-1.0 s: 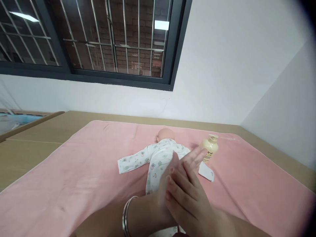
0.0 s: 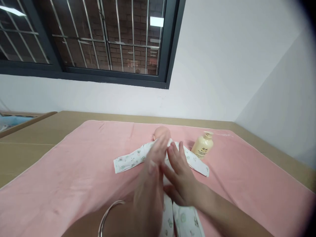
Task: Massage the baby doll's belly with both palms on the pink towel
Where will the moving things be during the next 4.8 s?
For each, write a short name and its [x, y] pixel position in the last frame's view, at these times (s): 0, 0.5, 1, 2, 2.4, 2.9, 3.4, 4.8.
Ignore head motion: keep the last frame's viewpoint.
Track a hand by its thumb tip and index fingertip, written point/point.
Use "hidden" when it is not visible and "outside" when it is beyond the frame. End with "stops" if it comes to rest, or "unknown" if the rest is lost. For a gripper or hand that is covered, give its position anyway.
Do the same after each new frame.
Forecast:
left hand: [148, 155]/[159, 135] [163, 144]/[163, 139] [162, 145]/[164, 140] [161, 149]/[162, 142] [163, 150]/[164, 144] [162, 146]/[160, 140] [164, 151]/[164, 145] [162, 150]/[162, 143]
right hand: [163, 181]/[162, 160] [164, 148]/[163, 139] [166, 147]/[164, 141] [168, 149]/[171, 143] [169, 150]/[170, 147] [168, 150]/[168, 142] [168, 148]/[167, 142] [166, 150]/[165, 143]

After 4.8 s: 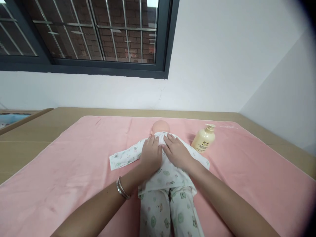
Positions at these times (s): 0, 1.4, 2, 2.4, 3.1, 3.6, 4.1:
right hand: [163, 145]/[163, 138] [164, 145]/[164, 136] [165, 146]/[165, 135] [167, 147]/[165, 147] [166, 144]/[165, 136] [165, 146]/[166, 137] [164, 149]/[165, 139]

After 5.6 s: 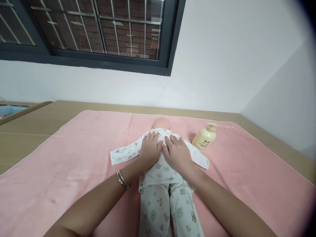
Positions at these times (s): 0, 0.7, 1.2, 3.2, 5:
left hand: [160, 141]/[159, 134] [159, 141]/[159, 134] [156, 142]/[156, 131] [166, 176]/[161, 182] [190, 178]/[189, 181]
right hand: [164, 144]/[165, 136] [166, 140]/[167, 128] [163, 143]/[163, 131] [189, 164]/[191, 170] [197, 160]/[187, 156]

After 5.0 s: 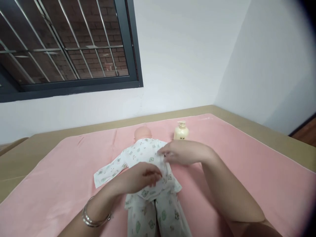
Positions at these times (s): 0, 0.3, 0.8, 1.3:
left hand: [160, 180]/[162, 183] [158, 123]/[167, 128] [165, 118]/[173, 123] [137, 144]/[154, 146]
right hand: [165, 162]/[160, 160] [188, 127]/[185, 121] [182, 129]/[179, 127] [175, 127]/[178, 127]

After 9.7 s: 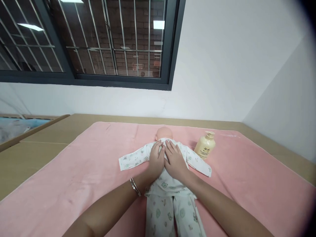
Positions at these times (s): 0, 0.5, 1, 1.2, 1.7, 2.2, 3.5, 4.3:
right hand: [166, 155]/[163, 144] [167, 157]/[168, 146] [171, 150]/[173, 141] [168, 159]/[169, 148] [169, 152]/[173, 142] [171, 153]/[173, 144] [172, 155]/[172, 146] [171, 149]/[172, 142]

